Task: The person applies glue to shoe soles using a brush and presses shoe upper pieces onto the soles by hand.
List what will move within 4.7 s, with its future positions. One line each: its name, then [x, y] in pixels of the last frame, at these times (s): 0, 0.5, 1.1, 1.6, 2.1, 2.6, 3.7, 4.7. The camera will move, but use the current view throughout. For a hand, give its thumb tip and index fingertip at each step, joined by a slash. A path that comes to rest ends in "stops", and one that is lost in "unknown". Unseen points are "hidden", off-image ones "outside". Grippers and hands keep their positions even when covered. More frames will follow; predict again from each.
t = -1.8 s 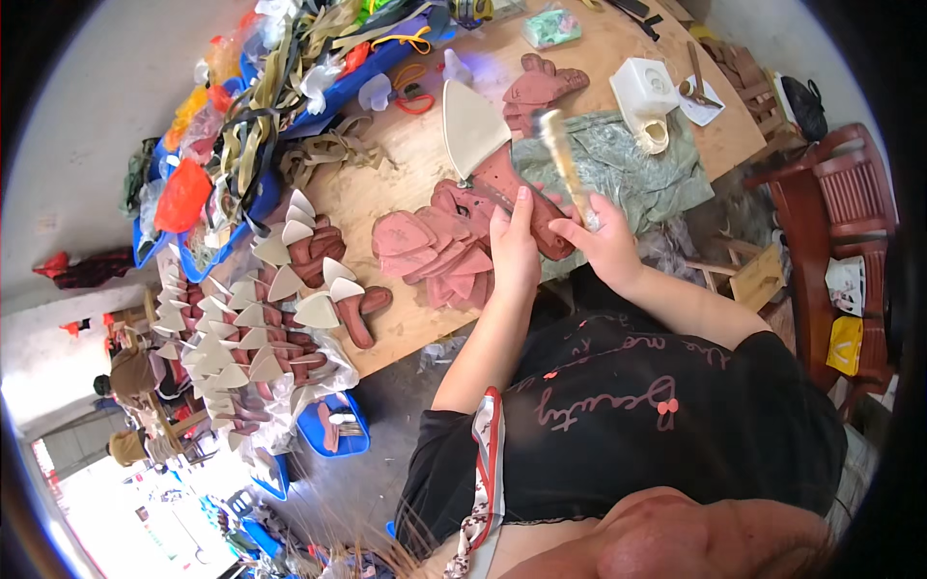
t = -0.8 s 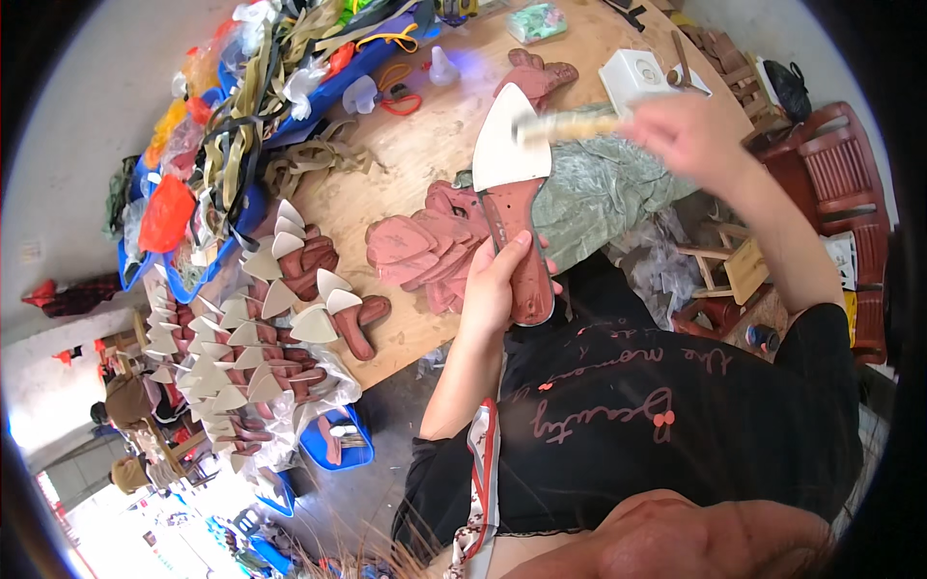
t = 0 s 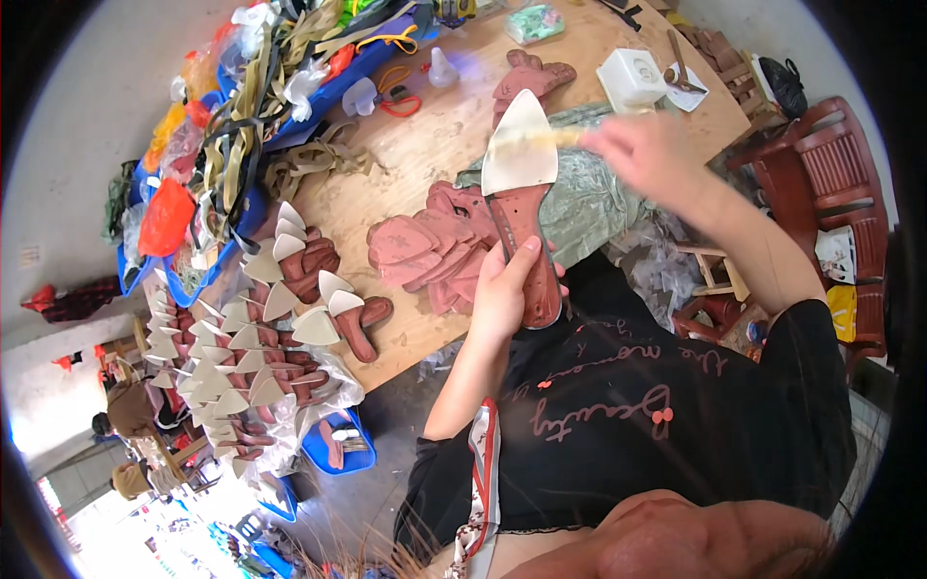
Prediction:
glue brush: [547, 139] [525, 176] [585, 96] [544, 96] [606, 139] [592, 132] [597, 146] [598, 144]
red-brown shoe sole with cream toe: [519, 207] [517, 210] [507, 222] [497, 233] [353, 337] [368, 318] stops
left hand: [529, 234]/[541, 238] [534, 237]/[545, 241] [518, 248]/[533, 253] [507, 255]/[525, 260] [365, 352]/[365, 344] [365, 334]/[365, 324] [366, 330]/[378, 333] [370, 328]/[371, 339]
right hand: [586, 150]/[612, 154] [570, 179]/[580, 181] [623, 118]/[634, 125] [592, 114]/[597, 114] [635, 151]/[644, 163] [624, 148]/[637, 162] [625, 159]/[642, 175] [626, 159]/[644, 175]

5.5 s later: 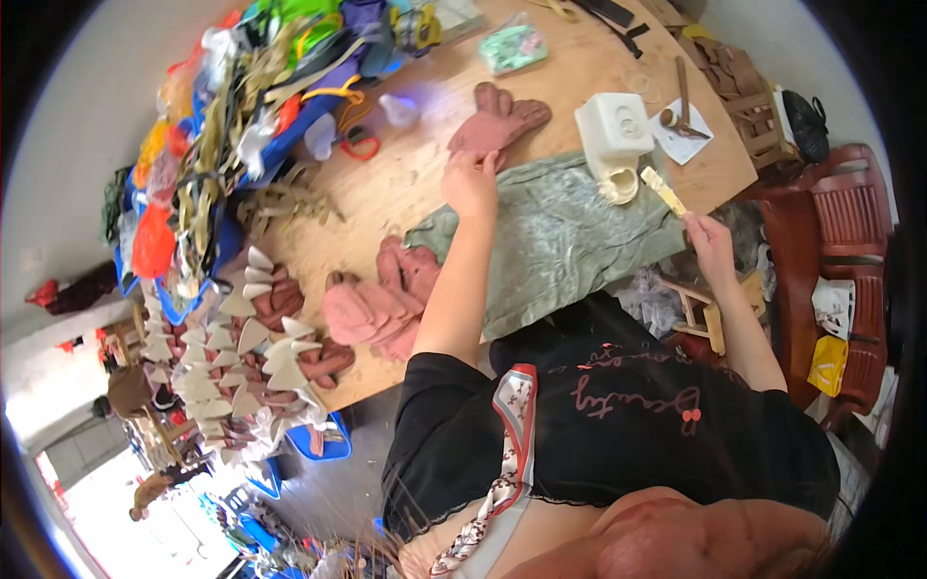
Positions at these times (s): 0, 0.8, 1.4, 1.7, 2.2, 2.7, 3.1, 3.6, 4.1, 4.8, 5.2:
glue brush: [668, 195] [659, 207] [639, 201] [633, 193] [641, 204] [633, 205] [637, 211] [626, 195] [650, 200] [616, 218] [627, 220]
red-brown shoe sole with cream toe: [485, 127] [492, 118] [491, 167] [532, 207] [513, 201] [535, 194] [553, 195] [559, 190] [534, 190] [537, 185] [548, 185]
left hand: [493, 154]/[486, 160] [510, 160]/[488, 125] [476, 183]/[478, 166] [539, 226]/[519, 198] [517, 210]/[498, 187] [543, 207]/[511, 178] [544, 197]/[526, 175] [560, 192]/[541, 168] [512, 193]/[502, 172] [515, 191]/[520, 177] [518, 193]/[526, 173]
right hand: [687, 217]/[690, 234] [682, 222]/[686, 238] [654, 208]/[660, 227] [642, 199]/[642, 210] [655, 216]/[658, 231] [651, 222]/[652, 241] [654, 230]/[656, 248] [666, 211]/[677, 232] [681, 214]/[692, 230] [656, 225]/[680, 232] [664, 224]/[686, 230]

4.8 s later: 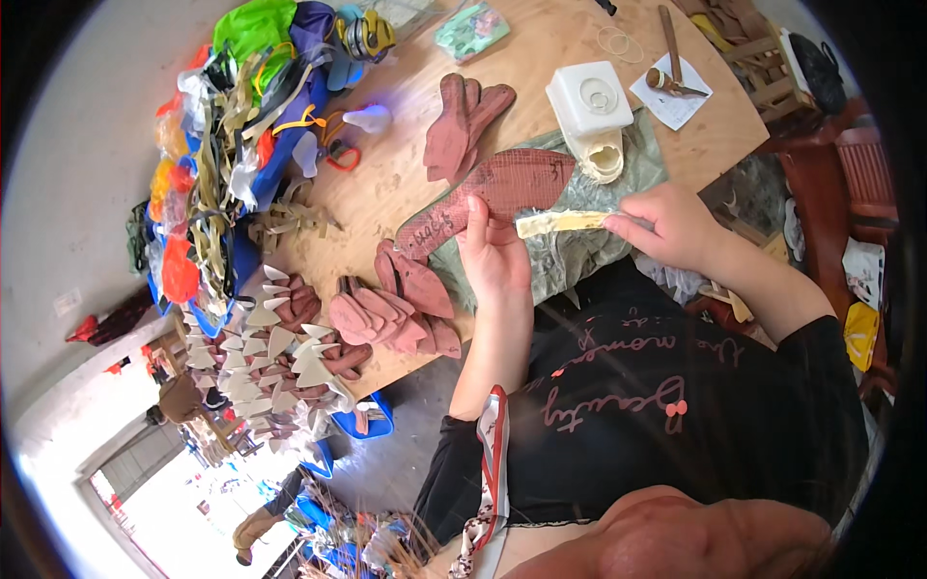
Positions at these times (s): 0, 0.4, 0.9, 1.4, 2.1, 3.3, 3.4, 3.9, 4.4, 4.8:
glue brush: [569, 221] [584, 221] [635, 134] [610, 157] [571, 152] [568, 145] [549, 66] [433, 124] [379, 346] [367, 275]
red-brown shoe sole with cream toe: [485, 195] [489, 199] [481, 200] [479, 197] [531, 186] [536, 202] [530, 206] [455, 268] [374, 366] [355, 379]
left hand: [464, 205]/[470, 188] [459, 212]/[468, 187] [439, 213]/[455, 186] [441, 214]/[454, 186] [537, 202]/[537, 192] [544, 227]/[552, 219] [540, 233]/[549, 224] [470, 289]/[476, 277] [386, 378]/[391, 364] [367, 385]/[361, 379]
right hand: [615, 226]/[649, 228] [626, 222]/[657, 224] [672, 147]/[693, 164] [648, 161]/[668, 171] [573, 220]/[593, 215] [608, 130]/[635, 135] [599, 80]/[626, 89] [488, 145]/[506, 148] [394, 335]/[414, 322] [389, 293]/[409, 284]

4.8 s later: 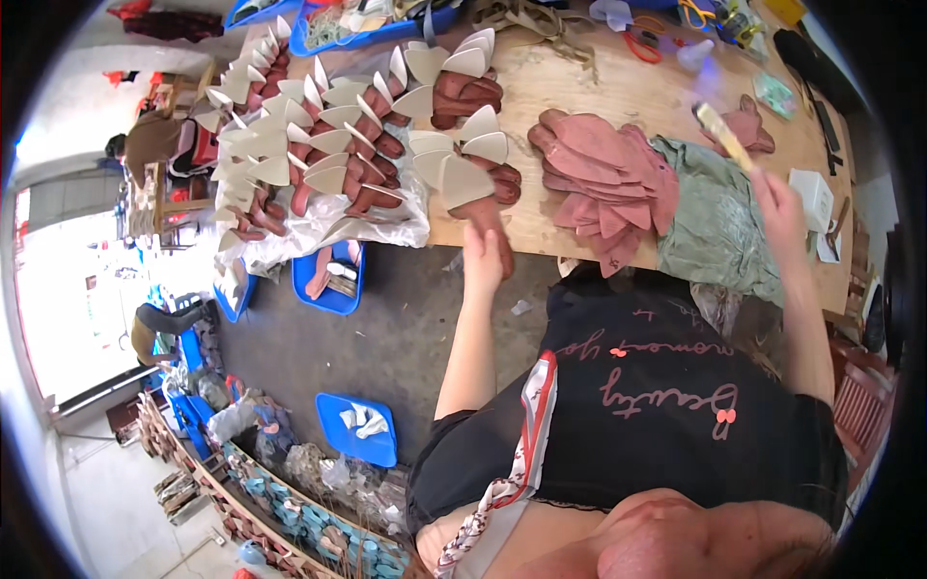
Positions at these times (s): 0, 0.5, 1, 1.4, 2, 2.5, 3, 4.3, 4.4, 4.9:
glue brush: [729, 142] [724, 174] [720, 191] [714, 191] [716, 192] [759, 207] [816, 255] [786, 247] stops
red-brown shoe sole with cream toe: [479, 211] [479, 186] [479, 183] [472, 184] [470, 184] [475, 174] hidden hidden hidden hidden
red-brown shoe sole with cream toe: hidden hidden hidden hidden hidden [748, 123] [758, 122] [785, 210] [777, 219] [773, 215]
left hand: [491, 228]/[480, 217] [479, 198]/[464, 203] [477, 192]/[467, 191] [475, 189]/[455, 191] [485, 198]/[476, 190] [495, 188]/[485, 178] [755, 137]/[738, 110] [767, 228]/[759, 202] [765, 241]/[757, 208] [760, 220]/[748, 195]
right hand: [755, 173]/[753, 182] [742, 205]/[748, 228] [738, 218]/[747, 242] [733, 218]/[742, 241] [734, 220]/[742, 243] [769, 237]/[770, 254] [819, 281]/[812, 291] [791, 261]/[788, 269] [796, 263]/[794, 271] [794, 271]/[792, 282]

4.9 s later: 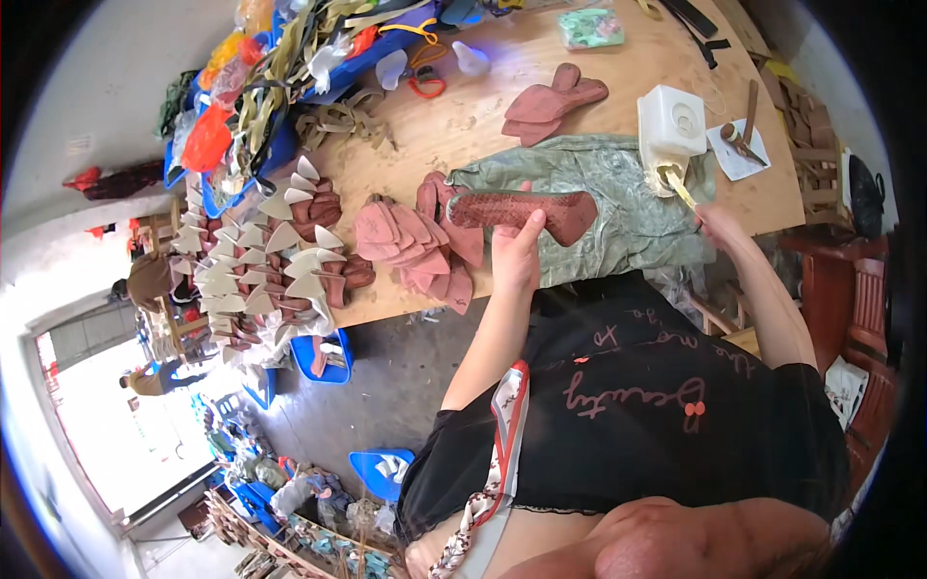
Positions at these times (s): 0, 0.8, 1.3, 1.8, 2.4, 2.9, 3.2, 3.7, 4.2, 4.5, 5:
glue brush: [681, 190] [672, 188] [688, 197] [639, 198] [677, 140] [623, 141] [583, 148] [515, 194] [530, 223] [515, 232] [547, 225]
red-brown shoe sole with cream toe: [521, 213] [587, 179] [589, 155] [591, 133] [550, 145] [550, 159] [505, 174] [434, 221] [408, 242] [421, 256] [478, 250]
left hand: [540, 213]/[530, 190] [545, 177]/[552, 166] [536, 155]/[543, 145] [527, 145]/[540, 136] [485, 167]/[502, 155] [558, 174]/[557, 161] [530, 202]/[530, 170] [459, 217]/[466, 208] [441, 260]/[455, 240] [448, 279]/[465, 263] [492, 279]/[508, 268]
right hand: [698, 210]/[700, 224] [704, 209]/[702, 235] [711, 216]/[713, 232] [680, 211]/[703, 227] [705, 155]/[711, 171] [615, 202]/[626, 201] [565, 207]/[584, 207] [498, 241]/[509, 236] [561, 243]/[592, 261] [559, 249]/[594, 260] [595, 239]/[627, 247]

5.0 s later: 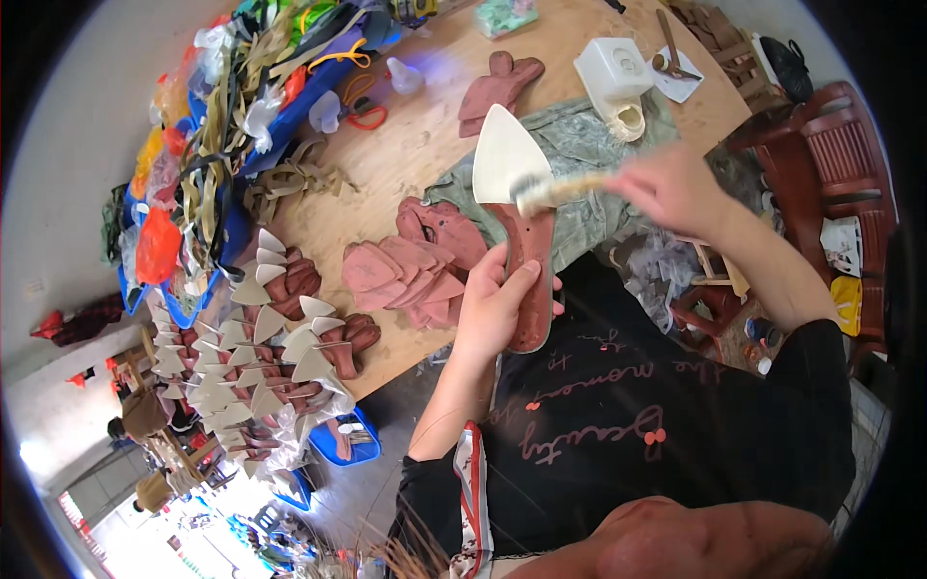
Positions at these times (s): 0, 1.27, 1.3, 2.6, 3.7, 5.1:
glue brush: [565, 187] [639, 140] [639, 123] [651, 97] [660, 36] [404, 169]
red-brown shoe sole with cream toe: [521, 224] [599, 175] [600, 176] [605, 195] [625, 178] [434, 310]
left hand: [534, 261]/[541, 246] [621, 201]/[616, 192] [621, 202]/[617, 193] [631, 222]/[624, 211] [658, 212]/[647, 198] [457, 338]/[455, 313]
right hand: [618, 180]/[646, 177] [680, 134]/[689, 139] [682, 117]/[691, 124] [693, 101]/[693, 112] [697, 73]/[685, 73] [470, 190]/[482, 192]

